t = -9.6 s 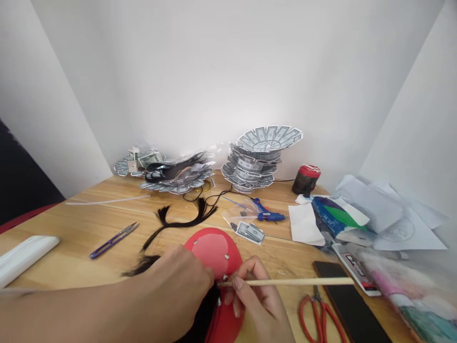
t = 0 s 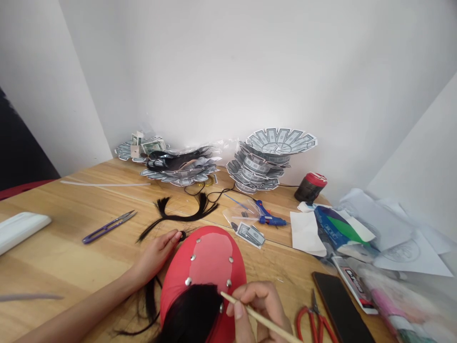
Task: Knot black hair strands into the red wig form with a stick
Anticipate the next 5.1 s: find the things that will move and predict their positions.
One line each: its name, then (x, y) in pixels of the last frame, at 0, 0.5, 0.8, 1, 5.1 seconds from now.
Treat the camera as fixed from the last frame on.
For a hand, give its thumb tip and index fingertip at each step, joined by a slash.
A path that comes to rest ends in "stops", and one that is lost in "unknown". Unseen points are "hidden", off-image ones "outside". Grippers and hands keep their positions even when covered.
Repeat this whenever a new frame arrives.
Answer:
bundle of black hair strands: (151, 286) (151, 277) (143, 285) hidden (154, 313)
left hand: (185, 232)/(178, 247) (183, 224)/(171, 238) (180, 238)/(164, 261) (206, 281)/(200, 305) (170, 291)/(195, 308)

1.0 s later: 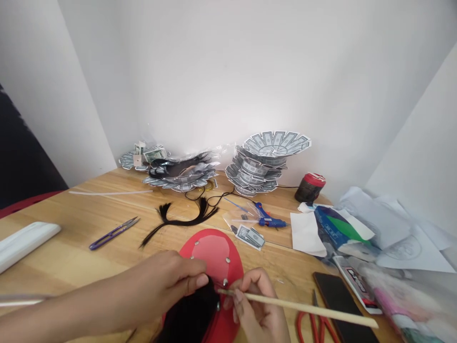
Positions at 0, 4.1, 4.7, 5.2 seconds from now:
wooden stick: (297, 307) (291, 305) (286, 296) (284, 288)
left hand: (202, 280)/(198, 303) (167, 288)/(192, 305) (173, 266)/(188, 291) (176, 265)/(186, 294)

